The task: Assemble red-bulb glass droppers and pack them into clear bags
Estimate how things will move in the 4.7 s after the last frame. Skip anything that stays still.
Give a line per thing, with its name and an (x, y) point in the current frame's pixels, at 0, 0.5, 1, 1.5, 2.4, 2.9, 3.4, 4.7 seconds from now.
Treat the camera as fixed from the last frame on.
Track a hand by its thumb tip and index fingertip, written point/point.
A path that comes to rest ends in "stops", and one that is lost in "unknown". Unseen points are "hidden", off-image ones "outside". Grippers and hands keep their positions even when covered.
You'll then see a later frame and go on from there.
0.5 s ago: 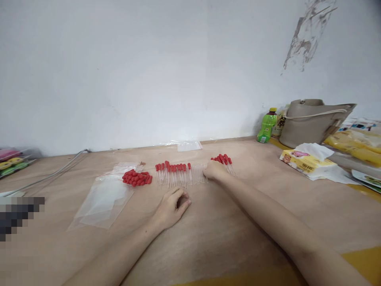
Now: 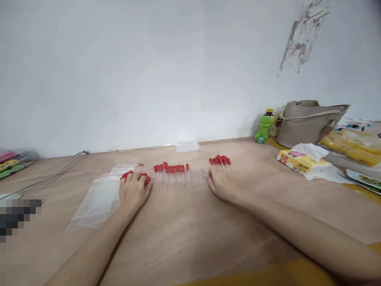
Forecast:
clear glass dropper tube: (207, 176) (205, 180) (202, 190) (199, 195) (199, 200) (199, 202) (198, 204) (219, 167)
red rubber bulb: hidden (153, 177) (185, 200) (185, 196) (188, 204) (187, 206) (190, 206) (216, 160)
left hand: (150, 180)/(145, 181) (156, 180)/(152, 180) (189, 201)/(190, 199) (188, 198)/(190, 197) (191, 205)/(193, 207) (192, 208)/(194, 207) (191, 209)/(193, 207) (188, 203)/(188, 199)
right hand: (209, 176)/(209, 177) (211, 185)/(206, 182) (208, 192)/(205, 192) (205, 198)/(201, 198) (204, 198)/(198, 199) (203, 202)/(202, 205) (201, 203)/(203, 210) (213, 161)/(217, 167)

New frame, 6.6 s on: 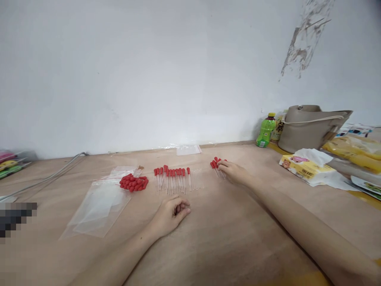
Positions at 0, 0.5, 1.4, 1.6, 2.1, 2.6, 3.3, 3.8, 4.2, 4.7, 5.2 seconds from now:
clear glass dropper tube: hidden hidden hidden (202, 178) (201, 178) (204, 184) (205, 186) (198, 195) (197, 199) (199, 203) (198, 199)
red rubber bulb: hidden hidden hidden hidden hidden hidden (171, 183) (186, 195) (186, 198) (188, 206) (186, 201)
left hand: (189, 210)/(190, 208) (189, 209)/(190, 208) (189, 209)/(190, 207) (189, 209)/(190, 208) (153, 182)/(151, 182) (145, 175)/(147, 176) (169, 181)/(172, 177) (187, 197)/(185, 194) (190, 202)/(191, 199) (192, 208)/(194, 210) (191, 204)/(191, 199)
right hand: (225, 171)/(218, 172) (224, 167)/(220, 169) (205, 175)/(208, 179) (205, 176)/(206, 177) (207, 180)/(205, 181) (211, 187)/(205, 186) (211, 189)/(207, 189) (206, 199)/(203, 199) (204, 201)/(202, 204) (205, 203)/(202, 205) (205, 200)/(204, 200)

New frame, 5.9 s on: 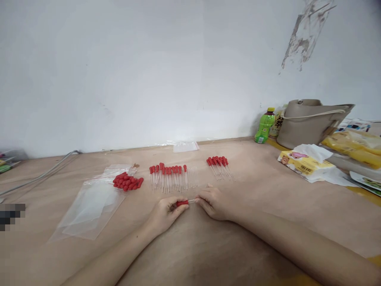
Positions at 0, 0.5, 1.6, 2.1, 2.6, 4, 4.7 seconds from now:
clear glass dropper tube: (194, 201) (217, 166) hidden hidden hidden hidden hidden
red rubber bulb: (182, 203) (211, 157) hidden hidden hidden hidden hidden
clear glass dropper tube: hidden hidden (197, 177) (200, 178) (198, 185) (200, 185) (195, 193)
left hand: (187, 206)/(189, 202) (183, 202)/(185, 195) (185, 203)/(187, 200) (155, 177)/(156, 179) (137, 180)/(134, 184) (176, 196)/(179, 194) (184, 196)/(188, 195)
right hand: (197, 200)/(200, 206) (217, 168)/(217, 172) (198, 174)/(200, 172) (201, 180)/(200, 178) (205, 191)/(200, 185) (206, 189)/(202, 188) (202, 196)/(199, 196)

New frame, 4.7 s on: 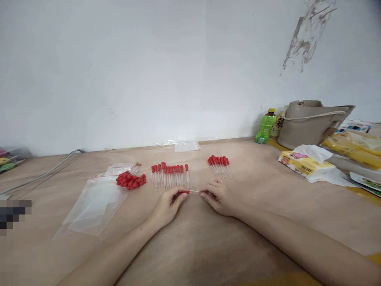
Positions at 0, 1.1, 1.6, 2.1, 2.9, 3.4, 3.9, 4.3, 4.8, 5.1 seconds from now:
clear glass dropper tube: (197, 191) (196, 193) (195, 196) (196, 196) (229, 162) (230, 168) hidden hidden hidden hidden
red rubber bulb: (185, 192) (183, 195) (184, 198) (184, 198) (225, 154) (227, 161) hidden hidden hidden hidden
clear glass dropper tube: hidden hidden hidden hidden hidden hidden (198, 176) (201, 172) (203, 181) (200, 188)
red rubber bulb: hidden hidden hidden hidden hidden hidden hidden hidden (148, 172) (184, 191)
left hand: (186, 194)/(190, 194) (187, 198)/(190, 194) (188, 200)/(191, 199) (189, 200)/(191, 198) (186, 199)/(189, 196) (186, 199)/(189, 198) (168, 182)/(168, 184) (144, 177)/(141, 176) (151, 173)/(149, 171) (184, 193)/(185, 190)
right hand: (203, 194)/(201, 195) (204, 194)/(200, 196) (201, 196)/(200, 199) (198, 196)/(200, 202) (229, 162)/(228, 162) (226, 164)/(226, 163) (199, 174)/(201, 175) (204, 175)/(207, 177) (212, 187)/(207, 181) (209, 191)/(204, 190)

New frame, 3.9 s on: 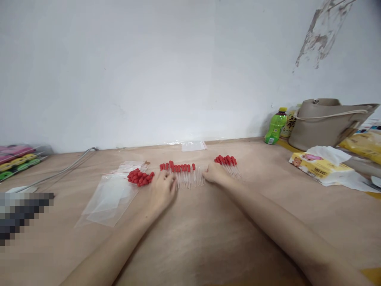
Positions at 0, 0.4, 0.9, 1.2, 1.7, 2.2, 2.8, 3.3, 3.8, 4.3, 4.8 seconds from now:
clear glass dropper tube: (204, 175) (208, 171) (210, 180) (207, 187) (203, 190) (204, 195) (204, 197) (203, 199) (218, 176) (230, 165) hidden
red rubber bulb: hidden hidden (156, 169) (191, 189) (191, 190) (193, 197) (193, 199) (192, 201) (208, 168) (226, 158) hidden
left hand: (175, 179)/(175, 181) (153, 174)/(149, 173) (159, 170)/(158, 169) (191, 190)/(192, 188) (194, 192)/(196, 193) (196, 199)/(199, 201) (197, 200)/(199, 201) (198, 202)/(199, 202) (189, 193)/(189, 181) (190, 194)/(192, 194) (191, 194)/(192, 193)
right hand: (205, 173)/(207, 174) (210, 174)/(213, 176) (219, 185)/(213, 180) (216, 189)/(211, 188) (210, 193)/(206, 192) (212, 194)/(207, 195) (211, 196)/(211, 201) (208, 198)/(209, 204) (220, 178)/(219, 184) (230, 163)/(231, 169) (209, 168)/(214, 172)

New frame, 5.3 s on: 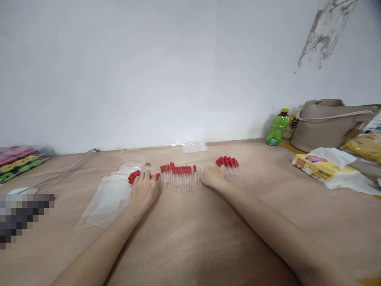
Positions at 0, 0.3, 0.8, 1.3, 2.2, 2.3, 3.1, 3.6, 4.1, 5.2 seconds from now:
clear glass dropper tube: (202, 170) (208, 165) (204, 191) (203, 196) (202, 197) (202, 198) (202, 201) (200, 202) (217, 168) hidden
red rubber bulb: hidden hidden (191, 194) (193, 197) (189, 198) (189, 199) (190, 201) (189, 202) (213, 161) hidden
left hand: (156, 181)/(154, 183) (152, 181)/(154, 183) (190, 196)/(191, 193) (194, 197)/(196, 200) (192, 201)/(195, 198) (193, 201)/(196, 200) (194, 204)/(196, 203) (193, 204)/(196, 204) (193, 203)/(195, 197) (165, 176)/(164, 174)
right hand: (201, 173)/(206, 176) (207, 166)/(211, 172) (212, 194)/(211, 196) (210, 197)/(207, 199) (210, 199)/(207, 201) (210, 199)/(207, 201) (206, 199)/(206, 205) (204, 202)/(208, 210) (218, 164)/(219, 171) (209, 170)/(212, 170)

